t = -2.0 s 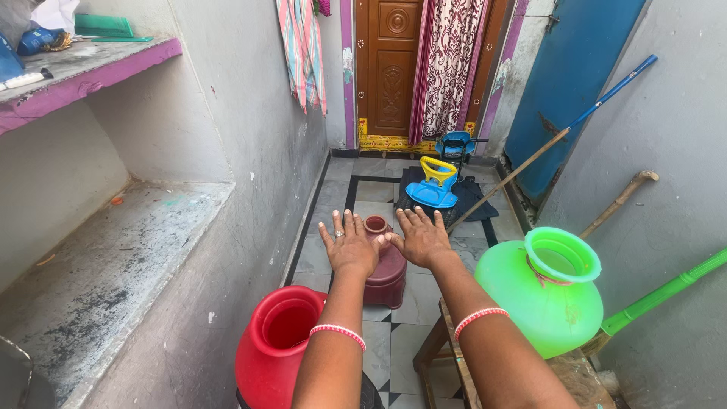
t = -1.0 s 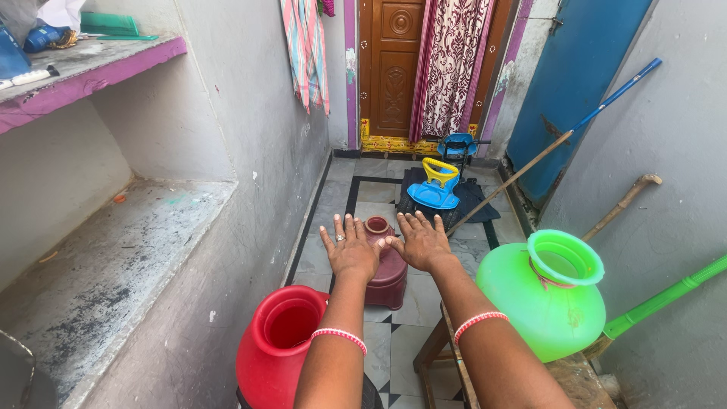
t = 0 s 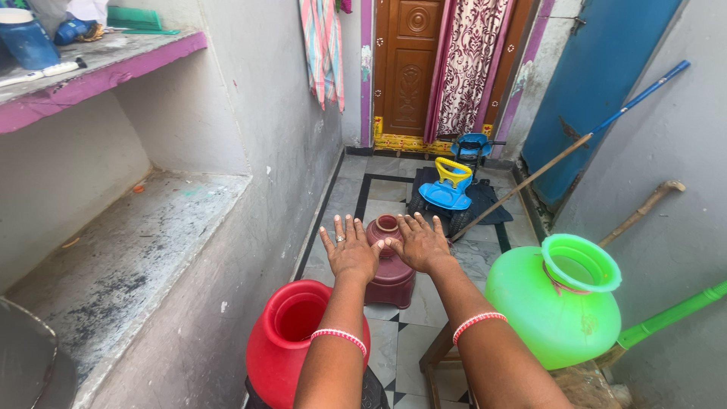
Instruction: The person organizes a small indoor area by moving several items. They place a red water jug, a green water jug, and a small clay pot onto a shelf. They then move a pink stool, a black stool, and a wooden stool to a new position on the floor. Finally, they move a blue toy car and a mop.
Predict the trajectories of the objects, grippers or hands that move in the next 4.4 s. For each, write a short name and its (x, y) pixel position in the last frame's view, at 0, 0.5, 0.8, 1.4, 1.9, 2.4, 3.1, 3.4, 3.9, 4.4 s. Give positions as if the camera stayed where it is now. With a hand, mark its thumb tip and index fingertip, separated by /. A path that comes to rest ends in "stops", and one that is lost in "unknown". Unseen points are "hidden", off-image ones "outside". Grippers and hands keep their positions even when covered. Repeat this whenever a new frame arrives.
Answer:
red plastic water jug: (293, 347) (293, 347) (293, 347) (293, 347) (293, 347) (297, 350) (306, 357) (306, 360) (294, 341) (261, 297)
left hand: (382, 241)/(358, 220) (357, 247)/(332, 227) (335, 257)/(310, 239) (300, 300)/(273, 284) (301, 315)/(271, 299) (289, 319)/(254, 315) (268, 336)/(254, 328) (258, 321)/(247, 324) (231, 283)/(228, 287) (185, 236)/(197, 227)
right hand: (388, 240)/(400, 215) (362, 247)/(374, 221) (341, 257)/(354, 230) (306, 297)/(316, 268) (305, 311)/(316, 279) (320, 303)/(330, 280) (323, 305)/(328, 292) (318, 294)/(322, 282) (302, 257)/(307, 255) (275, 204)/(274, 199)

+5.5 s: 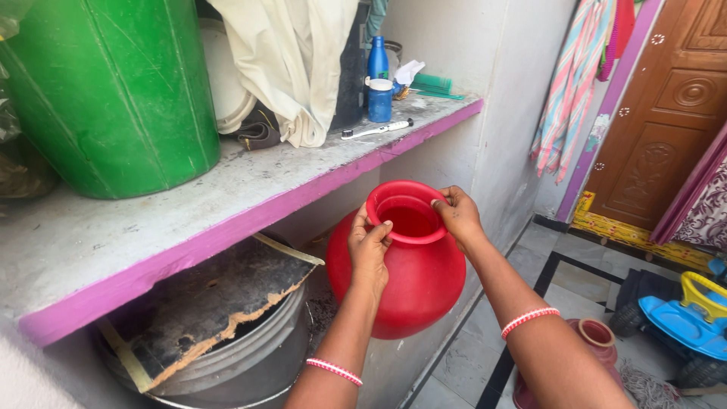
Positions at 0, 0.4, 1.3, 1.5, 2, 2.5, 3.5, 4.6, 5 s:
red plastic water jug: (398, 264) (387, 261) (371, 257) (371, 255) (370, 254) (361, 252) (344, 248) (320, 237) (320, 237)
left hand: (390, 224)/(374, 199) (380, 213)/(364, 195) (377, 247)/(369, 232) (386, 270)/(341, 260) (378, 266)/(324, 272) (359, 263)/(311, 270) (387, 289)/(361, 256) (364, 268)/(338, 244) (401, 263)/(373, 241)
right hand: (435, 201)/(434, 197) (448, 196)/(440, 204) (418, 246)/(436, 235) (419, 245)/(436, 235) (413, 242)/(431, 233) (396, 246)/(420, 232) (375, 243)/(400, 230) (365, 262)/(379, 237) (401, 261)/(416, 236)

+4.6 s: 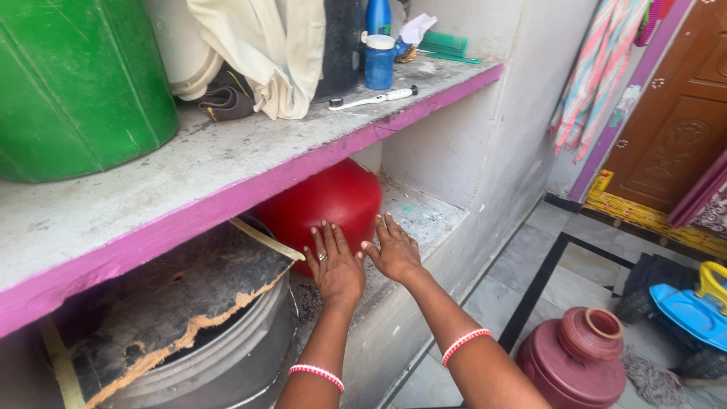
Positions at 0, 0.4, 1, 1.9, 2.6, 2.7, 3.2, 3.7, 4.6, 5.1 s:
green plastic water jug: hidden hidden outside outside outside outside outside outside outside (618, 358)
left hand: (361, 252)/(331, 224) (404, 249)/(371, 223) (530, 268)/(486, 232) outside outside outside outside outside outside (639, 292)/(602, 281)
right hand: (362, 245)/(379, 216) (404, 246)/(422, 218) (533, 270)/(557, 238) outside outside outside outside outside outside (723, 310)/outside

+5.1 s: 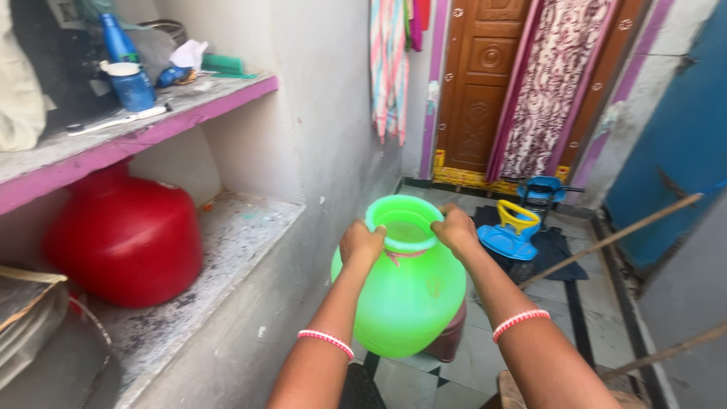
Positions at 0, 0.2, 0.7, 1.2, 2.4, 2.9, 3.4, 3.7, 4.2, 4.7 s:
green plastic water jug: (400, 282) (365, 263) (302, 214) (266, 184) (244, 175) (238, 175) (239, 168) (233, 174) (224, 174) (218, 170)
left hand: (383, 227)/(366, 228) (345, 210)/(335, 217) (281, 177)/(273, 183) (240, 155)/(233, 161) (281, 202)/(251, 171) (268, 208)/(245, 167) (253, 207)/(209, 177) (198, 241)/(180, 206) (185, 253)/(165, 221) (252, 208)/(224, 180)
right hand: (434, 226)/(440, 212) (400, 208)/(406, 196) (334, 167)/(341, 155) (288, 141)/(290, 129) (247, 128)/(246, 120) (248, 145)/(249, 135) (252, 185)/(250, 163) (245, 187)/(242, 165) (231, 183)/(228, 160) (232, 187)/(226, 164)

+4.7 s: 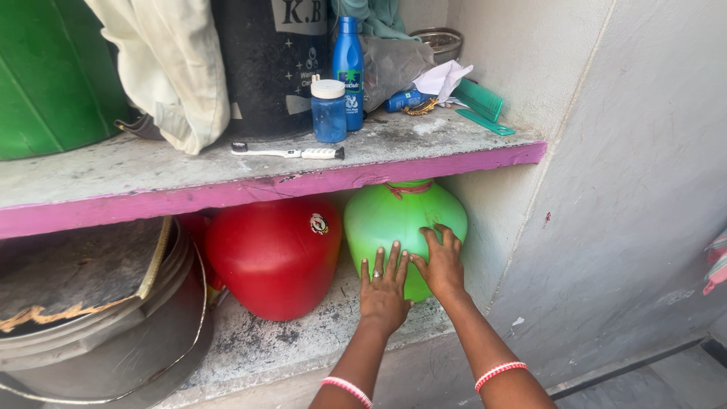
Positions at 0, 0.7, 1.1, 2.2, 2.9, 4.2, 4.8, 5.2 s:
left hand: (412, 305)/(404, 251) (400, 284)/(395, 239) (403, 279)/(394, 240) (381, 386)/(376, 321) outside outside outside outside
right hand: (412, 259)/(422, 229) (414, 268)/(417, 230) (406, 276)/(423, 243) (389, 392)/(432, 354) outside outside outside outside

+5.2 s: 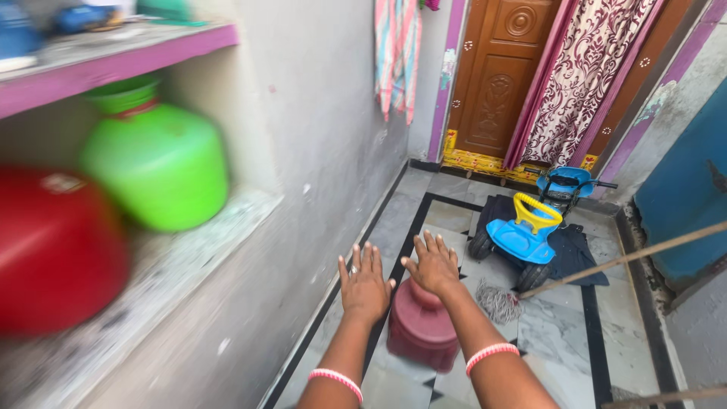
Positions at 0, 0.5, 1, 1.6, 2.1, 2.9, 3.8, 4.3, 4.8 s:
small reddish-brown clay pot: (425, 293) (425, 293) (431, 294) (423, 292) (395, 257) (298, 116) outside outside outside
left hand: (393, 282)/(374, 246) (433, 283)/(421, 261) (430, 284)/(416, 284) (412, 274)/(401, 284) (378, 229)/(375, 241) (243, 50)/(263, 83) (189, 34)/outside (158, 25)/outside (125, 45)/outside
right hand: (402, 261)/(417, 236) (440, 274)/(453, 261) (445, 291)/(450, 292) (434, 281)/(439, 283) (404, 239)/(404, 240) (308, 60)/(307, 70) outside outside (155, 17)/outside

